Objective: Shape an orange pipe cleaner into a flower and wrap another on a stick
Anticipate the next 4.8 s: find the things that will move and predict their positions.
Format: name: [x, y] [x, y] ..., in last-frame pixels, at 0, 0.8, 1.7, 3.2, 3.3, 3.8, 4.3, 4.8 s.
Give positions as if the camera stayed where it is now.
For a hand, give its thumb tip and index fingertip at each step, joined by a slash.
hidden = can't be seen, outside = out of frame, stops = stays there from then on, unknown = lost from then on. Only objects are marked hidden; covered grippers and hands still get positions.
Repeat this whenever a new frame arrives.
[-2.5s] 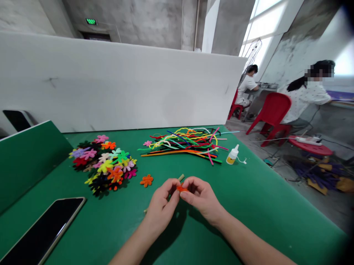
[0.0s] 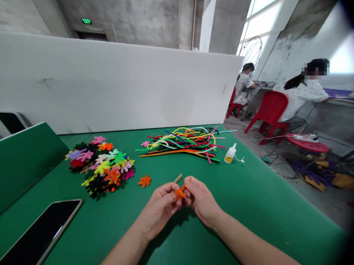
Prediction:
orange pipe cleaner flower: [180, 193] [180, 185] [183, 189] [179, 195] [179, 197] [180, 193] stops
left hand: [181, 194]/[180, 194] [180, 188]/[181, 187] [181, 191]/[181, 193] [179, 193]/[180, 198] [180, 194]/[180, 201] [179, 192]/[182, 196] stops
right hand: [185, 180]/[187, 190] [180, 190]/[180, 186] [181, 192]/[181, 190] [186, 192]/[179, 185] [186, 194]/[179, 187] [186, 193]/[182, 192] [182, 197]/[183, 200] [184, 196]/[184, 200]

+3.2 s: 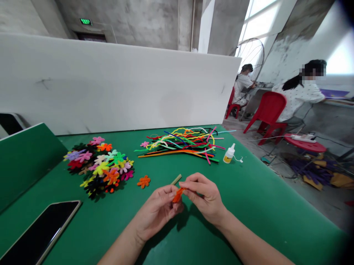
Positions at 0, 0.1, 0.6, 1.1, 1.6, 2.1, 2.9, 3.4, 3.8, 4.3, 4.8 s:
left hand: [178, 193]/[179, 198] [179, 194]/[179, 201] [178, 192]/[181, 196] [178, 195]/[181, 197] [178, 194]/[182, 196] [179, 194]/[182, 193] [182, 196]/[182, 195] [183, 197]/[180, 195] [183, 199]/[183, 197] [182, 198]/[182, 196] [181, 191]/[181, 192]
right hand: [185, 192]/[178, 185] [185, 194]/[178, 187] [184, 193]/[181, 192] [181, 197]/[182, 200] [183, 196]/[183, 200] [184, 193]/[183, 197] [186, 194]/[185, 199] [185, 194]/[179, 196] [186, 194]/[183, 199] stops

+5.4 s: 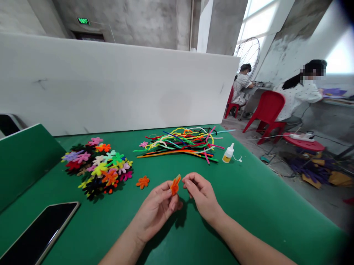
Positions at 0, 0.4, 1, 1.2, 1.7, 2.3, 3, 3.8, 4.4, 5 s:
orange pipe cleaner flower: [175, 188] [178, 195] [178, 192] [177, 188] [179, 192] [178, 192] [179, 196] [177, 191] [179, 202] [177, 193]
left hand: [175, 188]/[178, 189] [178, 194]/[182, 197] [177, 192]/[181, 195] [177, 189]/[179, 191] [178, 194]/[180, 195] [178, 194]/[178, 194] [180, 197]/[177, 198] [178, 196]/[179, 200] [178, 205]/[180, 204] [179, 195]/[179, 198]
right hand: [187, 181]/[183, 185] [183, 190]/[180, 192] [183, 189]/[181, 184] [183, 191]/[180, 192] [185, 193]/[184, 197] [184, 192]/[181, 194] [183, 193]/[184, 197] [183, 193]/[179, 195] [182, 196]/[182, 197] [183, 190]/[188, 194]

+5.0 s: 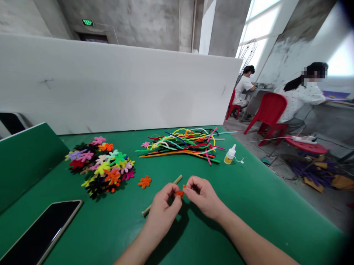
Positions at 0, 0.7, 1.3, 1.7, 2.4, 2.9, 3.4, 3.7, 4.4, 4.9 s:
orange pipe cleaner flower: [179, 193] [178, 193] [177, 197] [181, 195] [177, 202] [180, 196] [178, 193] [178, 195] [180, 193] [177, 191]
right hand: [185, 190]/[189, 194] [185, 190]/[181, 179] [183, 195]/[186, 200] [182, 191]/[188, 198] [182, 199]/[184, 201] [185, 191]/[190, 196] [183, 188]/[186, 190] [184, 191]/[180, 188] [183, 188]/[188, 197] [185, 184]/[183, 191]

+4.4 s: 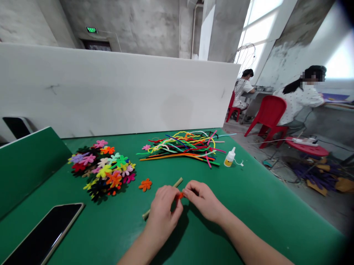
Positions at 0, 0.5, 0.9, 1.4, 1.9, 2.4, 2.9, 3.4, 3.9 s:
right hand: [184, 191]/[189, 200] [185, 187]/[183, 194] [183, 195]/[183, 198] [184, 189]/[190, 196] [184, 189]/[188, 196] [184, 194]/[181, 193] [183, 193]/[186, 199] [182, 191]/[189, 198] [183, 189]/[190, 197]

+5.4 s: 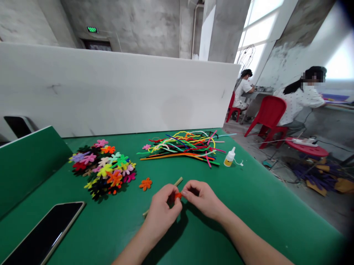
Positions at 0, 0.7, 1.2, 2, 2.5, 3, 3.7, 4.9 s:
orange pipe cleaner flower: [178, 196] [182, 187] [177, 189] [181, 192] [180, 186] [179, 188] [179, 190] [182, 188]
left hand: [179, 198]/[181, 201] [184, 195]/[182, 182] [181, 192]/[184, 190] [183, 197]/[186, 193] [179, 187]/[179, 191] [180, 189]/[179, 191] [179, 188]/[179, 193] [180, 190]/[179, 183]
right hand: [183, 194]/[184, 198] [186, 185]/[187, 192] [184, 186]/[184, 191] [183, 187]/[187, 194] [185, 188]/[184, 191] [183, 190]/[183, 193] [184, 189]/[184, 195] [186, 183]/[188, 190]

